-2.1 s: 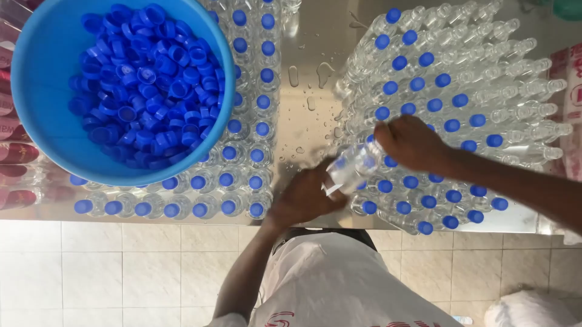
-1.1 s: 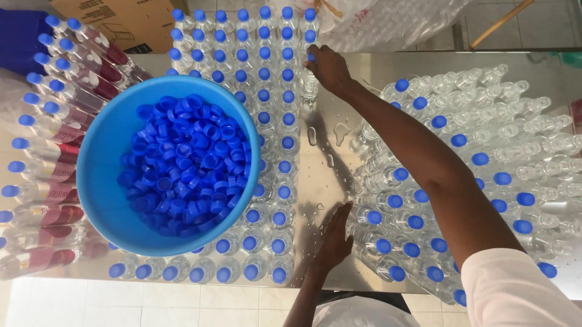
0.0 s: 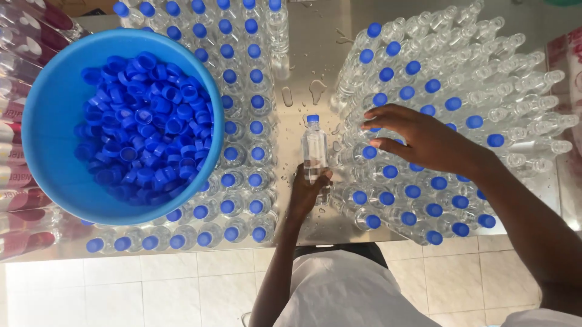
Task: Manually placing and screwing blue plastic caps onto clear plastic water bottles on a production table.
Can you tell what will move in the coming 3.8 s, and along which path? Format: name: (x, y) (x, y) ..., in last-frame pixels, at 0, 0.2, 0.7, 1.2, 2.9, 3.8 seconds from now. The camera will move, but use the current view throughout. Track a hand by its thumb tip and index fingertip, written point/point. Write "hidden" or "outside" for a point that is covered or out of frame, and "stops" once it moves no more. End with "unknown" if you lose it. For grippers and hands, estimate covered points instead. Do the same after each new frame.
clear bottle with blue cap: (315, 150) (321, 154) (327, 172) (339, 205) (276, 72) (270, 60)
clear bottle with blue cap: (346, 193) (346, 193) (346, 193) hidden (346, 195) (334, 201)
left hand: (329, 173)/(320, 164) (336, 178)/(321, 165) (338, 202)/(323, 171) (335, 232)/(338, 195) (345, 205)/(344, 177) (336, 231)/(335, 198)
right hand: (376, 146)/(362, 130) (376, 148)/(366, 134) (361, 149)/(341, 138) (362, 176)/(364, 163) (286, 60)/(303, 66) (355, 189)/(354, 176)

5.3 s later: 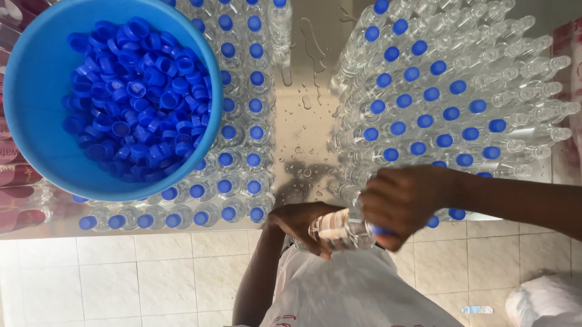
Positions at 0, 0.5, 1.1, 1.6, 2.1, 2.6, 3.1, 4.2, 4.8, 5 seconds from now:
clear bottle with blue cap: (344, 230) (342, 140) (285, 52) (284, 48) stops
clear bottle with blue cap: (360, 198) (360, 198) (360, 198) (350, 195) (316, 155) (323, 162) (337, 182) (350, 157) (300, 96) (288, 76)
left hand: (327, 253)/(346, 231) (339, 165)/(318, 131) (365, 216)/(351, 172) (360, 204)/(349, 178) (337, 175)/(319, 162) (338, 183)/(318, 162) (346, 209)/(331, 171) (345, 184)/(324, 148) (344, 174)/(321, 144) (357, 173)/(341, 146)
right hand: (381, 238)/(368, 209) (351, 100)/(375, 132) (282, 47)/(282, 33) (295, 59)/(289, 10) (352, 114)/(345, 102) (346, 137)/(325, 130) (351, 151)/(373, 158) (380, 127)/(373, 121) (292, 82)/(300, 72) (280, 61)/(286, 49)

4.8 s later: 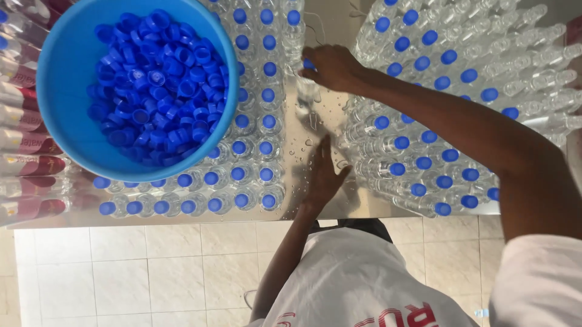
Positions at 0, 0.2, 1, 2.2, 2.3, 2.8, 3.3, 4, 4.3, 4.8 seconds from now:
clear bottle with blue cap: (308, 86) (296, 67) (293, 58) stops
clear bottle with blue cap: (366, 130) (366, 130) (340, 157) (347, 129) (338, 121) (292, 89) stops
clear bottle with blue cap: (370, 109) (370, 109) (370, 109) (370, 109) (370, 109) (370, 109) (370, 109) (327, 134) (324, 140) (326, 141)
left hand: (351, 165)/(328, 135) (364, 164)/(348, 137) (340, 175)/(333, 141) (339, 144)/(326, 123) (337, 139)/(319, 117) (336, 151)/(315, 132) (374, 123)/(357, 97) (334, 149)/(323, 139) (333, 157)/(323, 147) (335, 158)/(325, 146)
right hand: (300, 73)/(308, 63) (288, 53)/(294, 42) (367, 146)/(356, 136) (358, 104)/(380, 121) (349, 106)/(354, 107) (286, 76)/(290, 68) (381, 89)/(376, 82) (379, 112)/(376, 107) (357, 120)/(355, 117) (355, 121)/(351, 117)

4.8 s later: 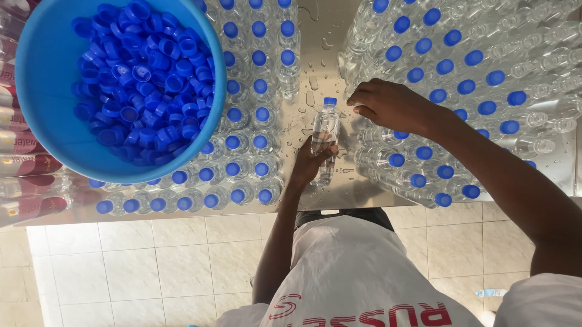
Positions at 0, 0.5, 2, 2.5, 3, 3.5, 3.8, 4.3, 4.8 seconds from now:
clear bottle with blue cap: (326, 132) (342, 153) (343, 144) (287, 101) stops
clear bottle with blue cap: (376, 70) (376, 70) (376, 70) (376, 70) (370, 79) (342, 144) (347, 155) (353, 187) (351, 135)
left hand: (335, 148)/(326, 135) (347, 183)/(343, 150) (340, 165)/(322, 133) (346, 158)/(332, 130) (349, 154)/(340, 133) (352, 170)/(337, 138) (351, 181)/(338, 144) (350, 216)/(357, 182) (324, 144)/(328, 125)
right hand: (355, 110)/(352, 105) (365, 133)/(351, 128) (363, 133)/(364, 122) (285, 94)/(282, 78) (373, 73)/(386, 61) (371, 131)/(354, 113) (371, 115)/(410, 144) (379, 174)/(387, 153) (366, 107)/(392, 123)

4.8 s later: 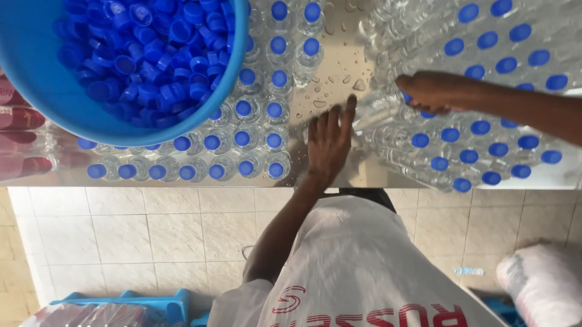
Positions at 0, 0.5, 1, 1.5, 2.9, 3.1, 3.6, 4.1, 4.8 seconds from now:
clear bottle with blue cap: (377, 110) (321, 109) (315, 94) stops
clear bottle with blue cap: hidden hidden outside (374, 91) (389, 170) (390, 185) (347, 121) (297, 116) (304, 121)
clear bottle with blue cap: hidden hidden hidden outside outside outside outside outside (385, 42)
left hand: (342, 118)/(352, 97) (333, 122)/(303, 106) (317, 116)/(309, 102) (387, 123)/(348, 76) (373, 207)/(394, 179) (365, 211)/(388, 188) (353, 136)/(321, 115) (314, 135)/(294, 126) (373, 126)/(352, 101)
right hand: (394, 80)/(419, 102) (319, 100)/(324, 85) outside (387, 72)/(387, 53) (419, 150)/(408, 124) (419, 146)/(423, 140) (353, 102)/(349, 96) (317, 87)/(307, 66) (397, 23)/(399, 4)

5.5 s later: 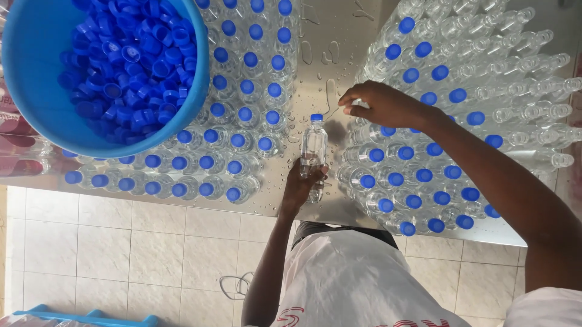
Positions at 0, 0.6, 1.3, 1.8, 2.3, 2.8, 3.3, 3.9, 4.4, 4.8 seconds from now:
clear bottle with blue cap: (314, 148) (323, 164) (318, 195) (315, 242) (315, 187) (267, 180) stops
clear bottle with blue cap: hidden hidden hidden (356, 153) (356, 153) (356, 153) (364, 145) (328, 161) (315, 159) (325, 186)
left hand: (327, 170)/(317, 158) (329, 195)/(327, 171) (316, 229)/(327, 195) (303, 256)/(330, 248) (312, 205)/(295, 178) (280, 189)/(274, 178) (306, 183)/(308, 173) (344, 180)/(328, 153) (326, 176)/(319, 166) (336, 209)/(328, 177)
right hand: (349, 111)/(342, 103) (339, 136)/(333, 131) (348, 174)/(337, 157) (355, 235)/(352, 202) (333, 164)/(330, 158) (268, 176)/(262, 162) (379, 135)/(384, 122) (354, 128)/(350, 100) (351, 134)/(340, 121) (348, 158)/(347, 150)

